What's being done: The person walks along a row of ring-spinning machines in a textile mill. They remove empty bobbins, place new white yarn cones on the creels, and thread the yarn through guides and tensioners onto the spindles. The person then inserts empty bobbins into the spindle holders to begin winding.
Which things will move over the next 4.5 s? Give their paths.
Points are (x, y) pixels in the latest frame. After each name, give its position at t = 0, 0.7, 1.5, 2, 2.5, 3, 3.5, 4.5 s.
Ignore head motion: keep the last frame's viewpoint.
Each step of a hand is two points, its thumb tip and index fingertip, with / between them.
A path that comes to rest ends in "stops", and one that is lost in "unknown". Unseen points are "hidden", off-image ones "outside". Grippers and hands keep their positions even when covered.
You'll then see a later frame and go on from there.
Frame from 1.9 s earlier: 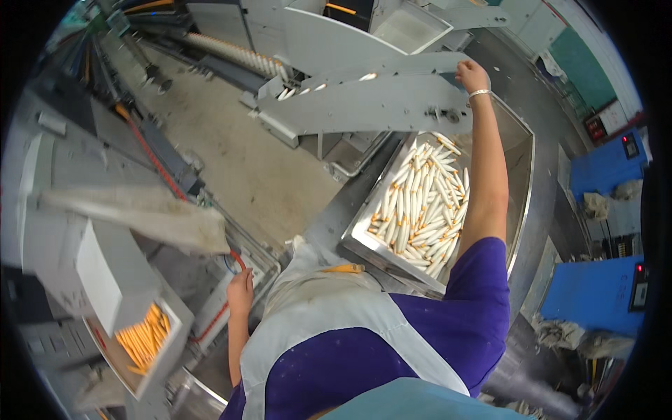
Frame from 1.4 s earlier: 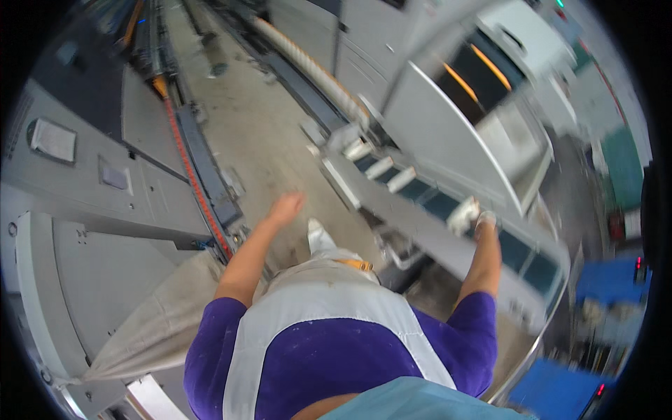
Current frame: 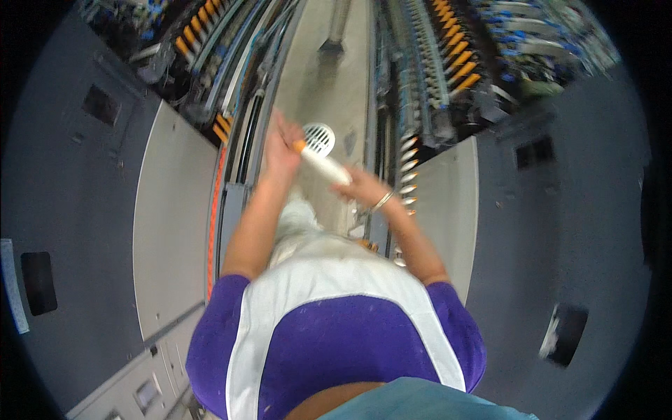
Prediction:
small white yarn cop on orange tube: (324, 165) (418, 44) (414, 7) (376, 16) hidden hidden hidden hidden
left hand: (271, 113)/(277, 130) (347, 44)/(343, 50) (290, 26)/(286, 26) (374, 23)/(374, 24) (379, 10)/(382, 13) outside outside outside
right hand: (335, 187)/(336, 179) (418, 44)/(410, 42) (407, 4)/(408, 10) (376, 0)/(382, 9) outside outside unknown

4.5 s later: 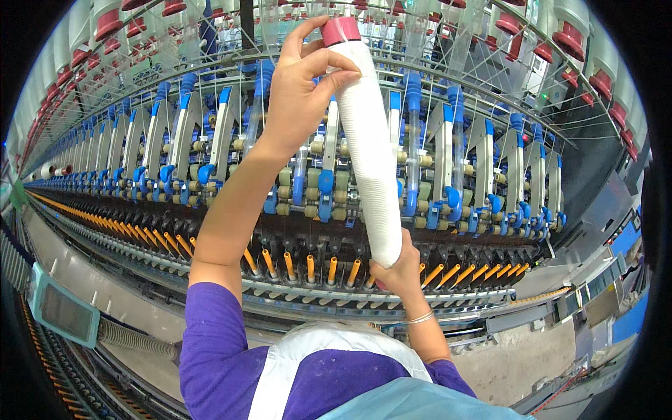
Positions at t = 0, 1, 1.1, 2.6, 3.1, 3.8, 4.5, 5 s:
thin white roving bobbin on pink tube: (368, 152) (382, 109) (370, 34) outside outside hidden hidden hidden
left hand: (347, 79)/(350, 65) (321, 84)/(333, 81) (327, 85)/(342, 76) outside outside outside outside/(348, 3) (322, 101)/(317, 97)
right hand: (372, 264)/(386, 235) (396, 190)/(398, 165) (366, 82)/(374, 73) (405, 219)/(402, 185) (373, 26)/(370, 26) outside (335, 59)/(336, 62) (330, 42)/(326, 52)

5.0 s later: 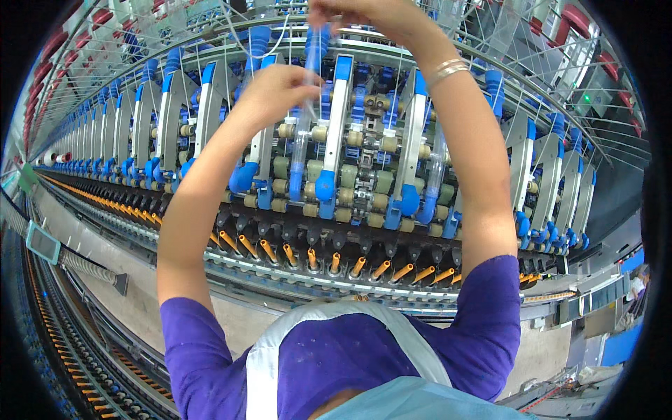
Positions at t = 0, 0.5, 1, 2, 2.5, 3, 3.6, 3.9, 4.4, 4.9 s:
left hand: (322, 81)/(317, 75) (385, 46)/(366, 35) (353, 45)/(355, 52) (311, 53)/(318, 44) (340, 84)/(339, 75) (290, 144)/(296, 162) (315, 319)/(314, 319) (315, 327)/(313, 327) (285, 419)/(286, 419) outside
right hand: (333, 1)/(329, 15) (357, 6)/(361, 17) (364, 30)/(365, 15) (355, 71)/(353, 81) (354, 85)/(350, 96) (382, 80)/(370, 78) (361, 106)/(361, 108) (363, 114)/(361, 110) (355, 101)/(374, 98) (277, 406)/(273, 400)

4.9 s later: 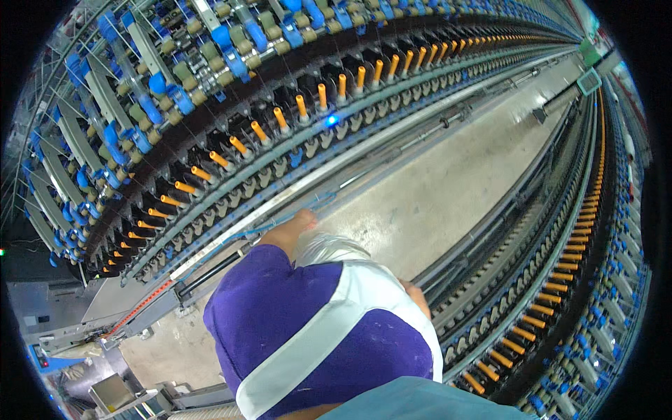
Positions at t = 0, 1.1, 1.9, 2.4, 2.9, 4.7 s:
left hand: (315, 217)/(314, 222) (322, 184)/(322, 181) (369, 174)/(367, 176) (459, 125)/(456, 131) (528, 86)/(523, 88) (525, 6)/(523, 6)
right hand: (400, 283)/(402, 277) outside (424, 56)/(417, 47) (511, 174)/(504, 170) (555, 149)/(549, 150) outside

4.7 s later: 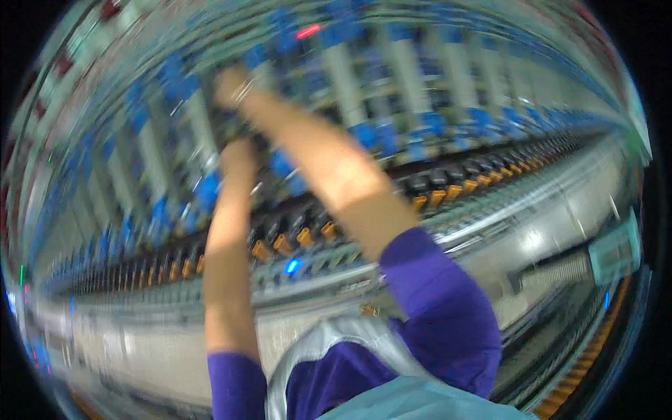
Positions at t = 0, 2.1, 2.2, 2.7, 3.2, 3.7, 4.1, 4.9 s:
small white yarn cop on orange tube: hidden hidden hidden (540, 388) (581, 309) (568, 309) hidden hidden
left hand: (250, 148)/(249, 149) (450, 400)/(440, 402) (450, 402)/(442, 405) (552, 377)/(549, 379) (585, 299)/(583, 305) (561, 310)/(560, 309) (590, 303)/(588, 305) unknown

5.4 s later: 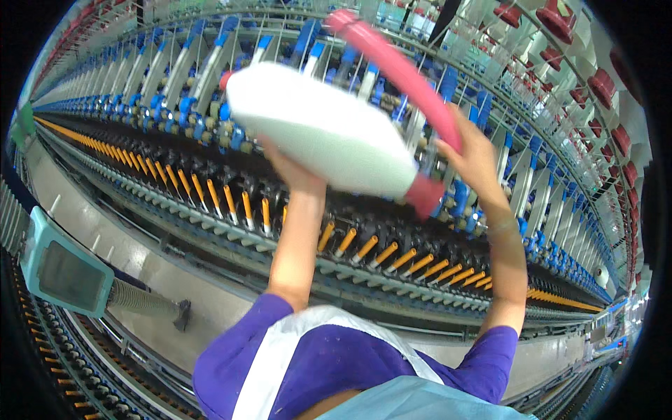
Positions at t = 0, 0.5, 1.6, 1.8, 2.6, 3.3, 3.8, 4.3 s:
full white roving bobbin on pink tube: (323, 133) (245, 171) (442, 1) outside outside outside outside hidden
empty pink bobbin tube: (401, 76) (258, 90) (239, 96) (238, 98) (247, 96) stops
left hand: (259, 136)/(277, 114) (183, 191)/(201, 160) (258, 83)/(253, 64) (258, 82)/(253, 65) outside outside (405, 36)/(409, 43) (389, 34)/(387, 29)
right hand: (436, 141)/(448, 108) (279, 145)/(283, 118) (414, 29)/(443, 27) outside outside outside outside outside

